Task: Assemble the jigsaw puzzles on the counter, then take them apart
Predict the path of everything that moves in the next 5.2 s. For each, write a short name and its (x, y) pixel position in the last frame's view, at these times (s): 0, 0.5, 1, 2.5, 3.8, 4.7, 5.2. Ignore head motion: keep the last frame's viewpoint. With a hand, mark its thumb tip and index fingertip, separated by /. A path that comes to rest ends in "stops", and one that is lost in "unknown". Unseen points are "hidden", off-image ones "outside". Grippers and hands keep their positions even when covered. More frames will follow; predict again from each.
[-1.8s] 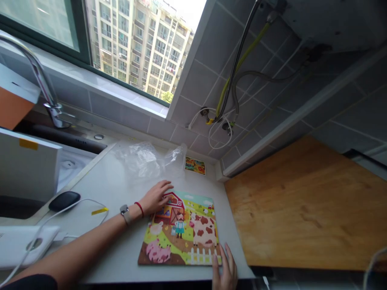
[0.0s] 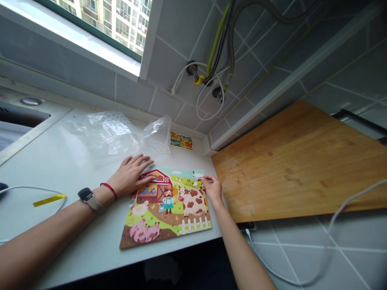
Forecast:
farm jigsaw puzzle: (168, 206) (168, 206) (168, 206) (168, 206) (168, 206) (169, 213) (169, 215)
pale blue corner puzzle piece: (198, 174) (203, 176) (199, 184) (200, 195) hidden hidden hidden
left hand: (154, 177)/(153, 164) (154, 177)/(153, 167) (154, 176)/(153, 167) (154, 170)/(156, 166) (158, 213)/(168, 176) (161, 194)/(167, 186) (162, 187)/(164, 178)
right hand: (202, 178)/(203, 178) (205, 178)/(206, 181) (196, 186)/(202, 184) (167, 171)/(166, 169) (175, 191)/(178, 169) (177, 190)/(176, 179) (177, 191)/(178, 183)

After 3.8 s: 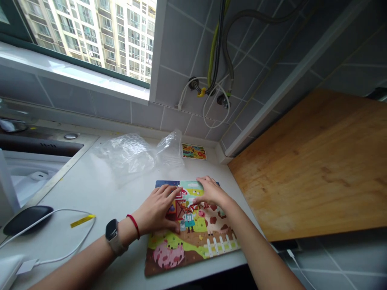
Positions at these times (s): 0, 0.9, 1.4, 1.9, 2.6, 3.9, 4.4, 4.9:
small pile of puzzle pieces: hidden hidden hidden (202, 184) (210, 185) (229, 178) stops
left hand: (180, 231)/(184, 189) (180, 209)/(185, 200) (180, 201)/(182, 192) (178, 237)/(187, 194) (184, 225)/(185, 201) (180, 209)/(189, 203) (186, 201)/(189, 196) (220, 181)/(221, 176)
right hand: (194, 204)/(194, 181) (196, 204)/(194, 192) (197, 204)/(196, 196) (198, 192)/(193, 186) (206, 187)/(202, 181) (227, 179)/(229, 172) (230, 183)/(227, 179) (230, 184)/(227, 179)

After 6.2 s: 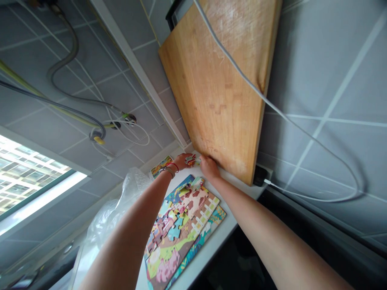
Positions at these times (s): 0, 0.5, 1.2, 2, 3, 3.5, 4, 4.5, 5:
left hand: (190, 167)/(193, 156) (192, 160)/(191, 157) (188, 173)/(190, 164) unknown

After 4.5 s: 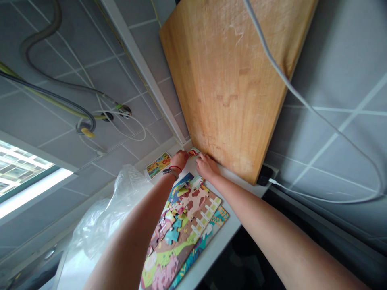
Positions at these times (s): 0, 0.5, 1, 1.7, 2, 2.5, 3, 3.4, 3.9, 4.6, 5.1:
small pile of puzzle pieces: (193, 153) (192, 152) (191, 153) (186, 157) stops
stack of green-backed puzzle pieces: hidden hidden hidden (200, 179) (198, 182) (186, 182) (159, 228) (150, 229) (154, 225) (148, 225) (137, 226)
green-backed puzzle piece: hidden hidden hidden hidden hidden hidden hidden (176, 187) (166, 189) (146, 204) hidden
left hand: (188, 155)/(188, 157) (190, 155)/(188, 152) (188, 143)/(185, 141) (142, 229)/(148, 221) (146, 231)/(154, 229) (143, 235)/(149, 230) (149, 247)/(162, 231) (144, 239)/(158, 225) (150, 235)/(160, 227) (143, 233)/(157, 223) (135, 229)/(145, 216)
right hand: (197, 163)/(196, 163) (198, 163)/(198, 161) (196, 164)/(196, 155) (195, 169)/(198, 168) (196, 190)/(200, 180) (181, 196)/(192, 184) (162, 234)/(167, 219) (174, 186)/(179, 183) (162, 187)/(169, 181) (145, 202)/(149, 197) (151, 206)/(154, 200)

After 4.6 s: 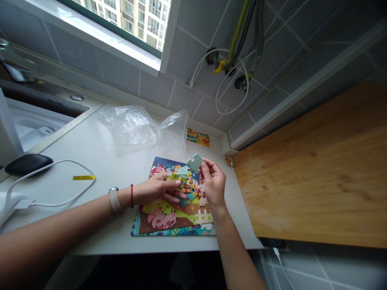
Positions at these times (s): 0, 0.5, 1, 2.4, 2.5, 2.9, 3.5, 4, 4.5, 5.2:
stack of green-backed puzzle pieces: (178, 176) (169, 166) (159, 161) (152, 148) (152, 149) (151, 150) (160, 158) (164, 163) (165, 169) (163, 163)
left hand: (184, 182)/(187, 183) (177, 171)/(182, 167) (164, 155)/(169, 150) (159, 147)/(158, 140) (158, 148)/(159, 140) (157, 147)/(158, 141) (172, 166)/(172, 152) (173, 170)/(175, 160) (172, 176)/(179, 164) (176, 171)/(174, 163)
right hand: (202, 163)/(199, 160) (193, 167)/(193, 164) (181, 174)/(185, 164) (162, 164)/(167, 159) (155, 183)/(166, 167) (151, 186)/(159, 167) (165, 171)/(171, 166) (178, 170)/(177, 163) (178, 169)/(175, 165) (188, 164)/(184, 163)

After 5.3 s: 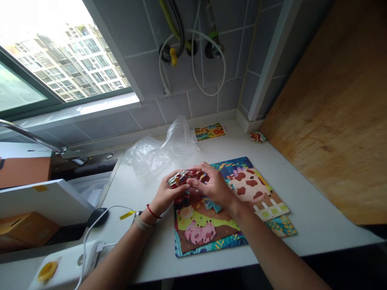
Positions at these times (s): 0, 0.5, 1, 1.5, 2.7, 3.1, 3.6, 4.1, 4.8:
farm jigsaw puzzle: (221, 215) (221, 215) (221, 215) (221, 215) (221, 215) (221, 215) (221, 215) (221, 215) (229, 212)
stack of green-backed puzzle pieces: (178, 178) (183, 177) (176, 176) (175, 176) (172, 176) (170, 177) (174, 177) (174, 178) (178, 179)
teal puzzle piece: (213, 205) (213, 205) (213, 205) (213, 205) (213, 205) (213, 205) (212, 196) (185, 177) hidden
left hand: (191, 184)/(188, 175) (190, 189)/(190, 168) (182, 179)/(184, 167) (183, 180)/(186, 168) (181, 175)/(183, 165) (180, 176)/(182, 163) (184, 178)/(186, 166) (181, 173)/(186, 167) (185, 182)/(186, 170)
right hand: (188, 179)/(188, 172) (190, 179)/(191, 173) (217, 152)/(212, 154) (218, 196)/(216, 180) (184, 179)/(176, 178) (208, 179)/(206, 173) (212, 204)/(212, 185) (194, 177)/(197, 179) (190, 254)/(178, 207)

